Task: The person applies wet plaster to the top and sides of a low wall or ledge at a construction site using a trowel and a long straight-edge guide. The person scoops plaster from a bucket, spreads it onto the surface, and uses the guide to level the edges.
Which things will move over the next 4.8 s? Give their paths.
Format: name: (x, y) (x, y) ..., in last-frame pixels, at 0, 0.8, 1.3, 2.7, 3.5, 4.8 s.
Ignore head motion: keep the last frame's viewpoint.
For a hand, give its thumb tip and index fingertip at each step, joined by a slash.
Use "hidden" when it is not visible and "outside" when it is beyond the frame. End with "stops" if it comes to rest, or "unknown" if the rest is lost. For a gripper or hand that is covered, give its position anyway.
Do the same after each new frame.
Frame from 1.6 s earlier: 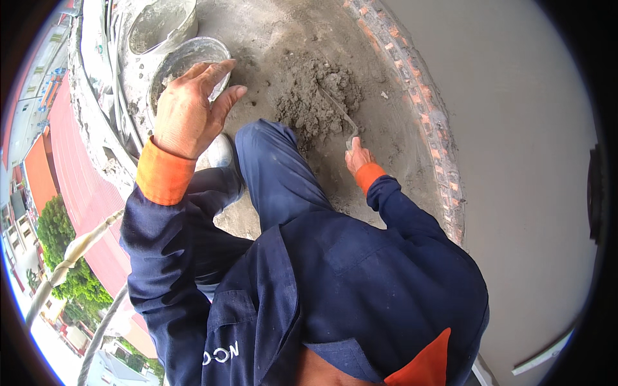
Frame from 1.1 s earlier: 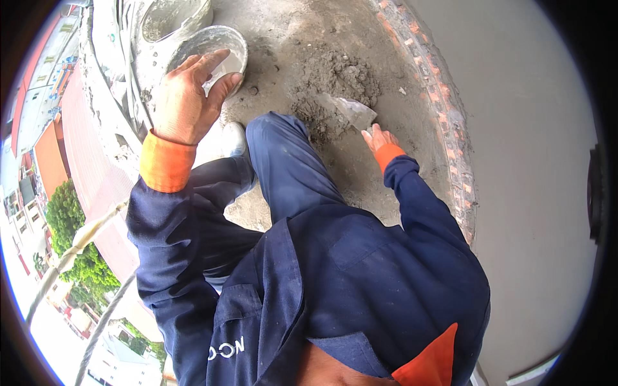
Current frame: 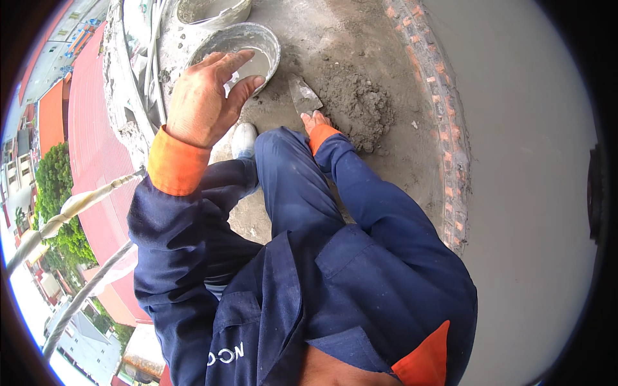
pointed steel trowel with wooden handle: (306, 100) (311, 124) (330, 89) (417, 136) (370, 127) (406, 110)
left hand: (261, 81)/(251, 55) (258, 82)/(249, 57) (267, 87)/(257, 61) (281, 99)/(281, 69) (274, 90)/(282, 65) (233, 88)/(218, 107)
right hand: (301, 113)/(313, 115) (332, 120)/(324, 134) (321, 93)/(318, 102) (422, 145)/(414, 156) (371, 139)/(375, 146) (395, 130)/(406, 128)

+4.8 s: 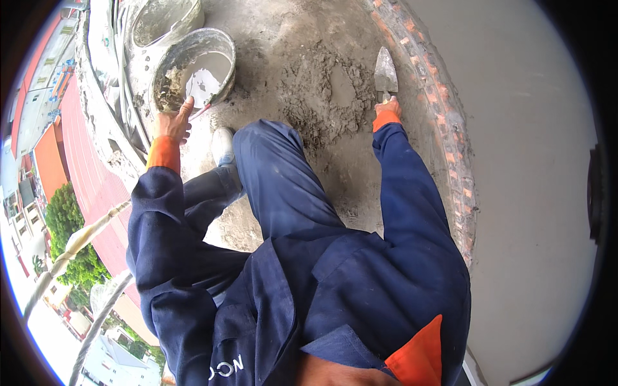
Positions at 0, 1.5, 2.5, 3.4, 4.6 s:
pointed steel trowel with wooden handle: (386, 80) (373, 159) (415, 176) (346, 112) (308, 111)
dark cement-stained bucket with water: (195, 73) (259, 57) (282, 48) (222, 63) (215, 61)
left hand: (193, 98)/(186, 120) (228, 82)/(228, 80) (253, 67)/(243, 57) (209, 102)/(210, 103) (223, 49)/(210, 40)
right hand: (379, 103)/(390, 99) (364, 181)/(374, 179) (391, 171)/(398, 179) (332, 124)/(335, 125) (317, 110)/(315, 120)

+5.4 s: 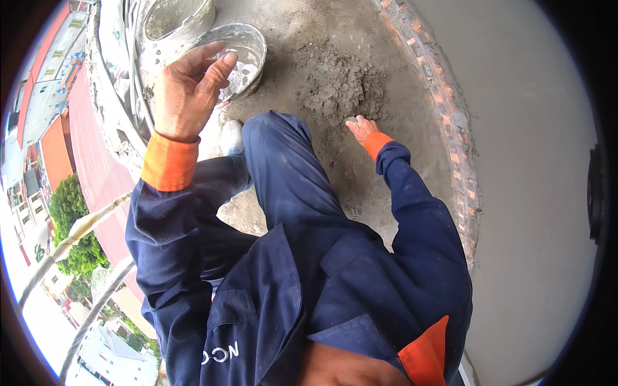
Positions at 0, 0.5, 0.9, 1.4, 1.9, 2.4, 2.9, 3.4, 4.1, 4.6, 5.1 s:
pointed steel trowel with wooden handle: (346, 114) (351, 106) (370, 131) (367, 104) (378, 106) (379, 105) (401, 84) (358, 65) (353, 33) (336, 63) (350, 45)
left hand: (233, 60)/(224, 48) (262, 51)/(252, 42) (269, 49)/(258, 36) (273, 55)/(262, 35) (278, 58)/(272, 39) (295, 57)/(286, 38) (293, 61)/(284, 41) (274, 94)/(271, 67) (238, 93)/(231, 71) (235, 93)/(225, 66) (240, 96)/(232, 75)
right hand: (347, 125)/(357, 121) (364, 112)/(356, 124) (363, 141)/(370, 141) (359, 122)/(368, 119) (362, 128)/(373, 129) (384, 114)/(389, 121) (393, 101)/(405, 100) (365, 77)/(372, 76) (357, 43)/(369, 43) (353, 75)/(358, 69) (358, 56)/(368, 57)

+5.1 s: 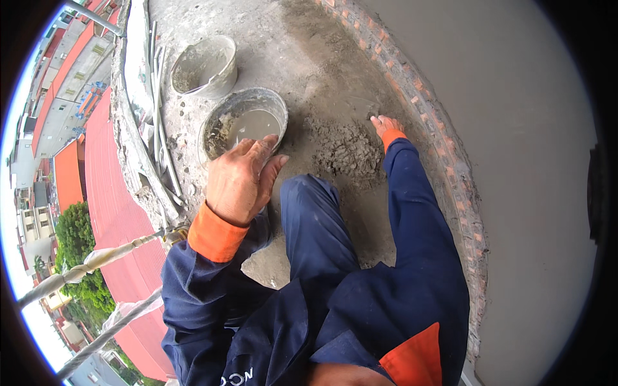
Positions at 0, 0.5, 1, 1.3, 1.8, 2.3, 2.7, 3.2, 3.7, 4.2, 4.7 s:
pointed steel trowel with wooden handle: (365, 108) (381, 130) (384, 165) (405, 179) (380, 166) (388, 179) (372, 164) (404, 178) hidden hidden hidden
left hand: (281, 161)/(274, 141) (294, 149)/(284, 127) (311, 138)/(305, 117) (322, 134)/(320, 113) (309, 137)/(303, 118) (327, 117)/(321, 97) (331, 110)/(328, 91) (248, 156)/(247, 138) (205, 148)/(208, 82) unknown
right hand: (372, 118)/(381, 118) (395, 150)/(401, 151) (380, 183)/(391, 181) (396, 199)/(403, 197) (377, 182)/(385, 179) (386, 195)/(384, 204) (377, 176)/(373, 186) (413, 219)/(408, 237) unknown

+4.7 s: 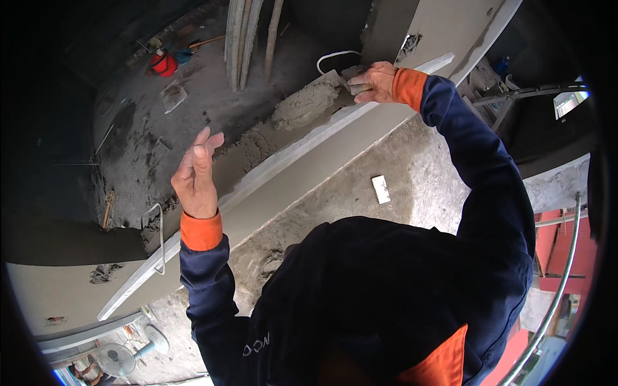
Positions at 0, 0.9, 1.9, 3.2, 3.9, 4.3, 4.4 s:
pointed steel trowel with wooden handle: (333, 89) (354, 115) (376, 88) (392, 101) (382, 90) (376, 124) (402, 129)
left hand: (200, 148)/(206, 132) (339, 25)/(344, 44) (376, 15)/(370, 27) (382, 12)/(369, 28) (385, 13)/(378, 17) (375, 19)/(366, 20) (376, 19)/(369, 19)
right hand: (358, 95)/(352, 80) (378, 143)/(385, 132) (389, 91)/(397, 103) (406, 105)/(410, 121) (399, 91)/(403, 106) (401, 131)/(403, 139) (424, 138)/(428, 144)

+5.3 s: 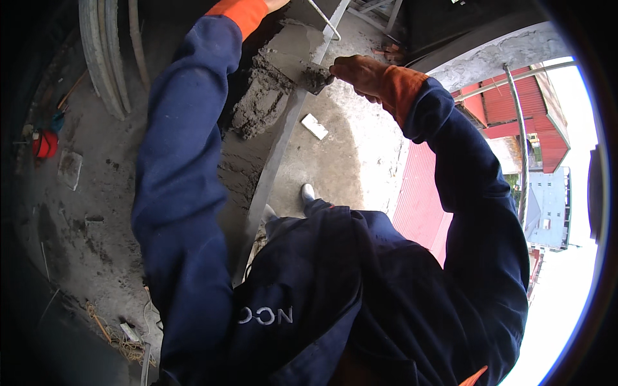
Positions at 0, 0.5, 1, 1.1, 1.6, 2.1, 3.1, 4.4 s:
pointed steel trowel with wooden handle: (305, 73) (315, 94) (317, 111) (306, 117) (269, 182) (250, 130) (259, 143) (229, 308)
left hand: outside (246, 7)/(243, 20) (236, 55)/(251, 59) (228, 64)/(239, 64) (171, 204)/(164, 178) (218, 284)/(174, 250) (285, 316)/(268, 293) (229, 333)/(217, 348)
right hand: (332, 68)/(335, 78) (361, 89)/(363, 109) (352, 90)/(357, 119) (341, 93)/(347, 121) (272, 163)/(292, 165) (273, 114)/(259, 100) (272, 128)/(288, 131) (243, 301)/(246, 279)

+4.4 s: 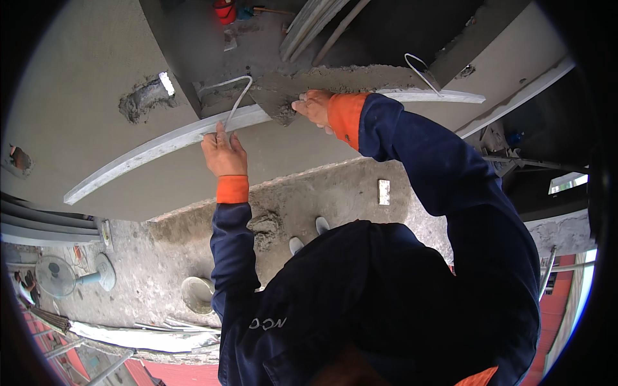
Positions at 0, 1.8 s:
pointed steel trowel with wooden handle: (278, 106) (394, 82)
left hand: (233, 136)/(220, 122) (220, 127)/(217, 122)
right hand: (296, 104)/(305, 112) (401, 80)/(406, 94)

